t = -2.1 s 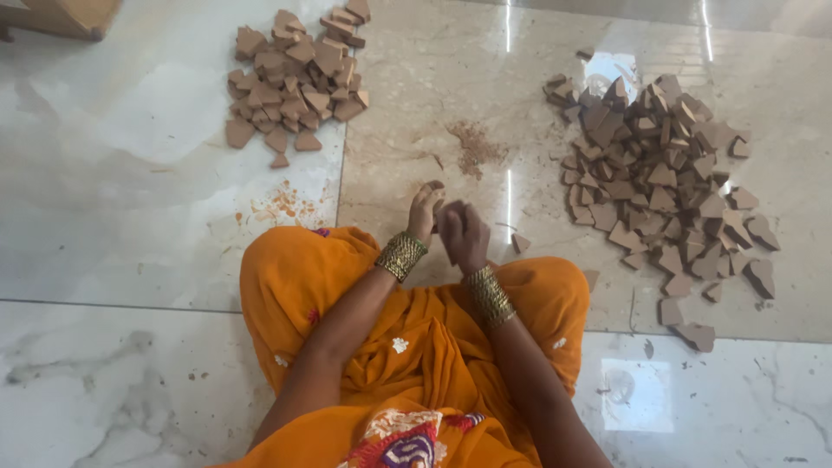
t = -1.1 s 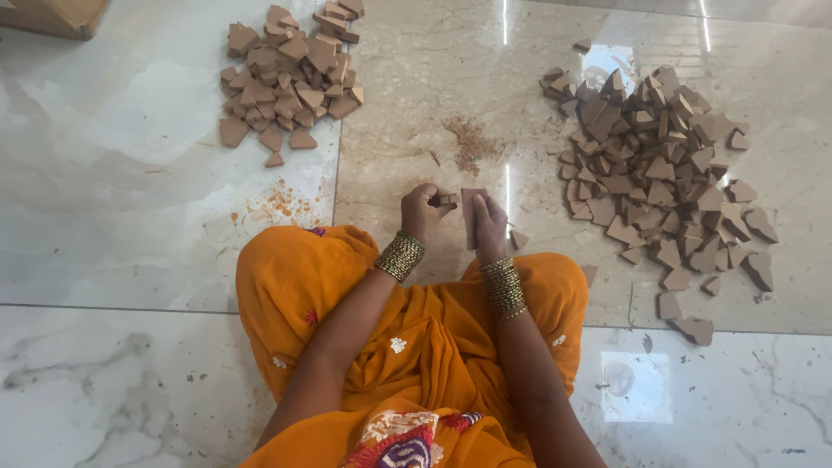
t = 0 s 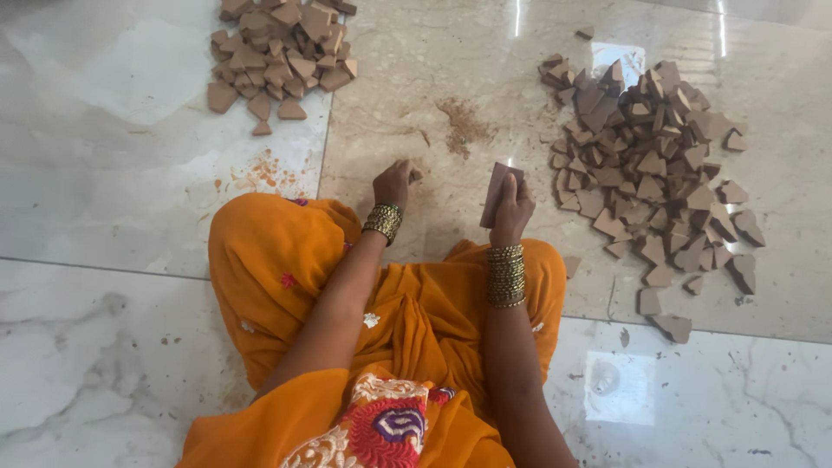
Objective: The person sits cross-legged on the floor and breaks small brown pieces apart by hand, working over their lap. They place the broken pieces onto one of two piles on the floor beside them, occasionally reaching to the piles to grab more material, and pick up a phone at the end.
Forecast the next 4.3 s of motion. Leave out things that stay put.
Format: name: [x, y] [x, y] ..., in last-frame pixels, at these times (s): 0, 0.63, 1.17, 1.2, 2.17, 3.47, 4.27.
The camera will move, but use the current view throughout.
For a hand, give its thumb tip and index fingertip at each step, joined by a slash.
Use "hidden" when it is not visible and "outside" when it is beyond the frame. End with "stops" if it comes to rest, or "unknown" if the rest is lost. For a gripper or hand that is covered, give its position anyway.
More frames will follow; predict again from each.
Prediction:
brown sandpaper piece: [499, 195] [381, 259] [353, 239] [353, 234] [365, 202] [548, 170] [551, 178]
small brown angular piece: [413, 174] [309, 104] [288, 92] [287, 92] [274, 62] hidden hidden
small brown wedge-shaped piece: [503, 225] [503, 225] [503, 225] [503, 225] [503, 225] [503, 225] [474, 188]
left hand: [422, 170]/[421, 174] [327, 116]/[312, 103] [304, 99]/[291, 95] [304, 99]/[291, 94] [288, 59]/[278, 60] [403, 135]/[409, 125] [492, 185]/[489, 173]
right hand: [511, 168]/[502, 171] [371, 253]/[387, 244] [346, 218]/[369, 224] [345, 212]/[366, 219] [370, 190]/[379, 191] [554, 155]/[573, 144] [565, 155]/[568, 150]

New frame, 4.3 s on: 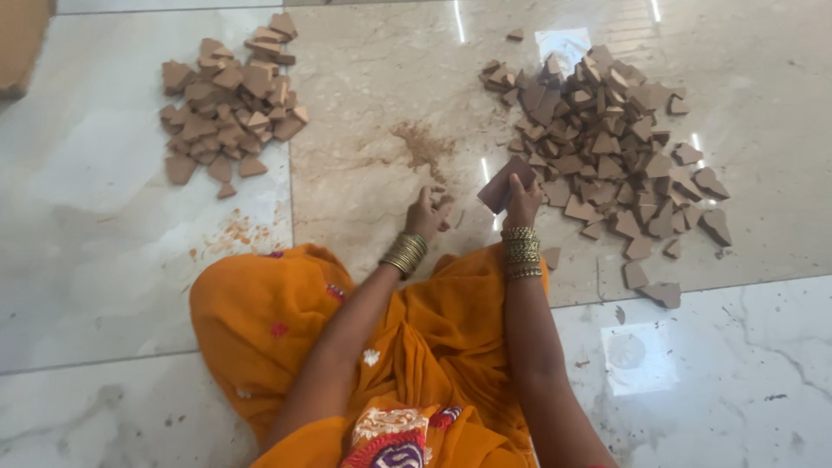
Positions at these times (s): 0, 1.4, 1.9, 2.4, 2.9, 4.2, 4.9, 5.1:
brown sandpaper piece: [504, 185] [387, 237] [383, 232] [386, 243] [380, 245] [401, 220] stops
small brown wedge-shaped piece: [442, 204] [380, 223] [391, 225] [385, 222] [383, 221] [393, 198] [396, 208] [396, 208]
left hand: [452, 202]/[447, 191] [357, 207]/[365, 196] [368, 204]/[378, 208] [369, 207]/[378, 195] [368, 203]/[380, 190] [367, 191]/[377, 192] [378, 202]/[388, 198] [377, 204]/[384, 196]
right hand: [511, 162]/[514, 155] [386, 213]/[392, 218] [381, 212]/[388, 222] [383, 211]/[390, 218] [382, 209]/[390, 215] [404, 194]/[405, 205] [399, 191]/[399, 199] [391, 198]/[391, 207]

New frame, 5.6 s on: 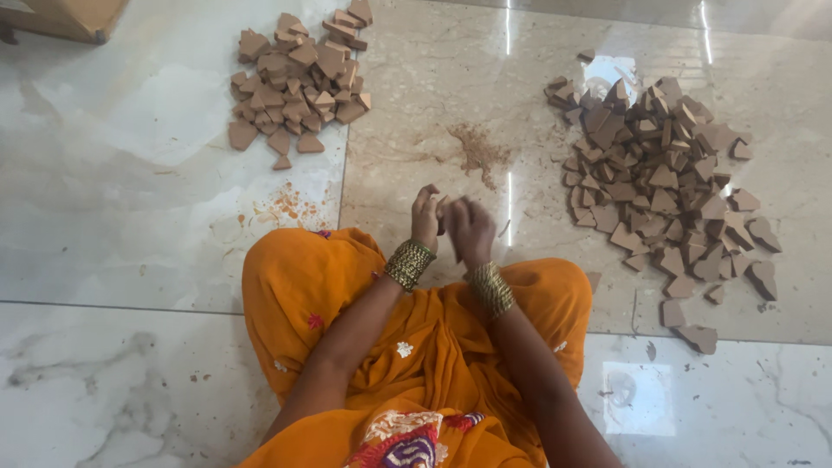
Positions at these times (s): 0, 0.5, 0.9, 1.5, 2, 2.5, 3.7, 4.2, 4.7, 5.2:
brown sandpaper piece: [454, 230] [448, 230] [462, 223] [467, 217] [486, 214] [464, 223] [468, 220] [465, 221] [470, 208] [465, 215]
small brown wedge-shaped piece: [441, 207] [440, 203] [446, 206] [450, 206] [455, 199] [447, 208] [458, 213] [456, 215] [451, 213] [455, 219]
left hand: [436, 195]/[442, 187] [439, 197]/[444, 191] [441, 197]/[446, 192] [442, 198]/[449, 192] [450, 187]/[463, 188] [444, 191]/[448, 196] [446, 193]/[454, 216] [447, 191]/[457, 216] [450, 196]/[454, 222] [462, 210]/[458, 222]
right hand: [462, 197]/[464, 200] [460, 196]/[462, 201] [466, 195]/[464, 201] [467, 195]/[468, 202] [497, 186]/[491, 195] [476, 195]/[469, 201] [473, 196]/[467, 207] [475, 193]/[471, 201] [476, 207]/[482, 200] [461, 207]/[469, 209]

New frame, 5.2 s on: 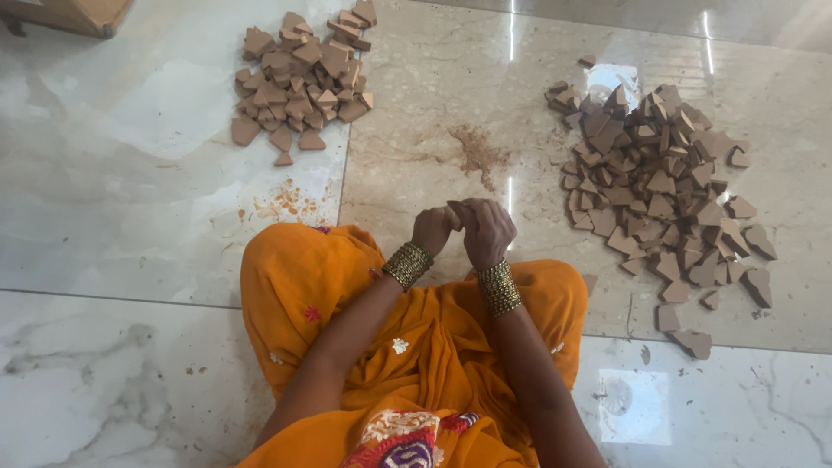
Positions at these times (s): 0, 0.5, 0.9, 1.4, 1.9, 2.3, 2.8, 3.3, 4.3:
brown sandpaper piece: [462, 212] [461, 214] [454, 218] [497, 221] [504, 219] [493, 222] [450, 240] [423, 229] [363, 246]
small brown wedge-shaped piece: [452, 217] [443, 207] [434, 202] [434, 193] [434, 207] [451, 205] [434, 215] [385, 216] [377, 208]
left hand: [459, 208]/[456, 221] [445, 193]/[447, 214] [428, 182]/[433, 207] [435, 191]/[433, 193] [434, 192]/[431, 198] [451, 204]/[451, 196] [430, 200]/[442, 206] [371, 188]/[389, 196] [351, 182]/[382, 188]
right hand: [458, 204]/[466, 206] [459, 205]/[467, 206] [455, 208]/[463, 210] [506, 200]/[509, 199] [513, 198]/[518, 199] [501, 199]/[500, 201] [457, 215]/[451, 214] [423, 220]/[432, 207] [380, 254]/[370, 235]

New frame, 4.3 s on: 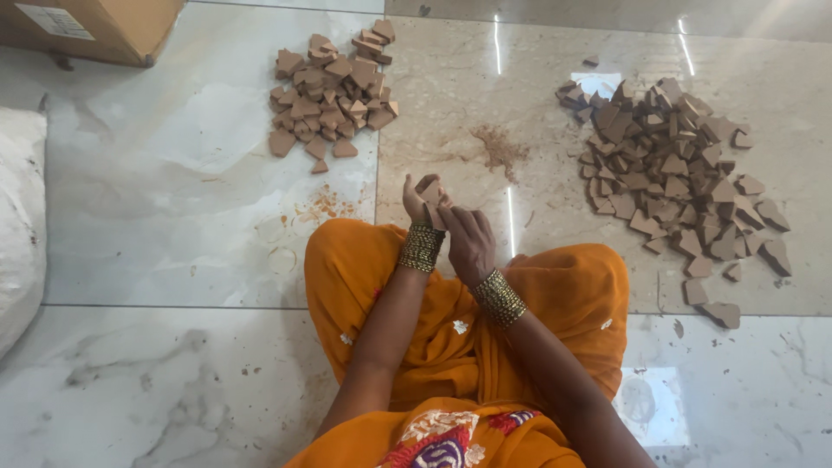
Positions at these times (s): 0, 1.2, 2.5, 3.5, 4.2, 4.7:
brown sandpaper piece: [439, 216] [443, 215] [494, 198] [484, 212] [472, 200] [474, 202]
small brown wedge-shaped piece: [432, 192] [434, 201] [453, 198] [441, 201] [450, 187] [444, 192]
left hand: [407, 171]/[437, 173] [434, 185]/[436, 186] [434, 177]/[455, 186] [416, 171]/[432, 191] [429, 160]/[452, 170] [424, 160]/[450, 160]
right hand: [454, 223]/[447, 204] [456, 226]/[446, 203] [497, 194]/[499, 189] [479, 192]/[476, 195] [470, 198]/[481, 205] [470, 196]/[483, 204]

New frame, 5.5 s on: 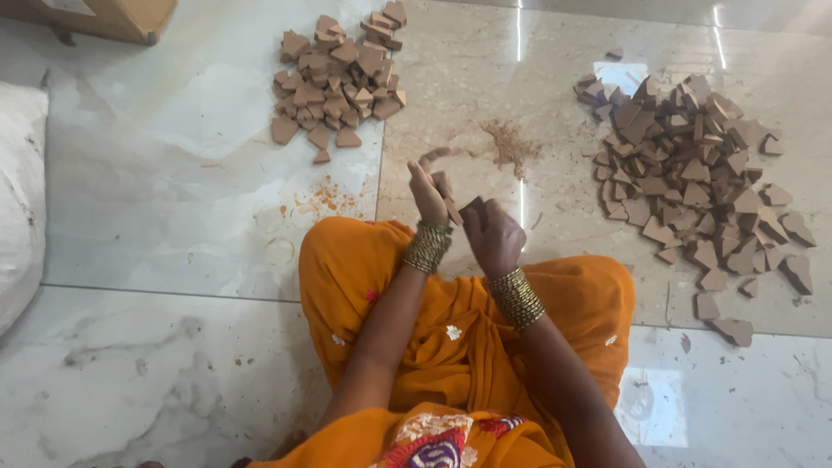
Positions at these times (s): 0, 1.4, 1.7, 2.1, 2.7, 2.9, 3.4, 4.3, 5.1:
brown sandpaper piece: [473, 212] [559, 217] [589, 200] [671, 211] [658, 191] [657, 193] [651, 192] [598, 195] [488, 225]
small brown wedge-shaped piece: [447, 199] [410, 114] hidden hidden hidden hidden hidden hidden hidden
small brown angular piece: hidden hidden hidden hidden [649, 152] [646, 145] [623, 153] [575, 171] [465, 207]
left hand: [411, 163]/[450, 154] [384, 109]/[401, 99] [455, 125]/[465, 118] [605, 187]/[607, 181] [654, 146]/[654, 139] [643, 156]/[650, 138] [606, 144]/[607, 140] [580, 185]/[584, 160] [464, 193]/[472, 183]
right hand: [471, 207]/[485, 212] [564, 193]/[557, 201] [606, 178]/[594, 179] [703, 198]/[682, 197] [681, 178]/[670, 177] [681, 178]/[669, 177] [673, 178]/[663, 176] [608, 174]/[601, 170] [484, 209]/[484, 202]

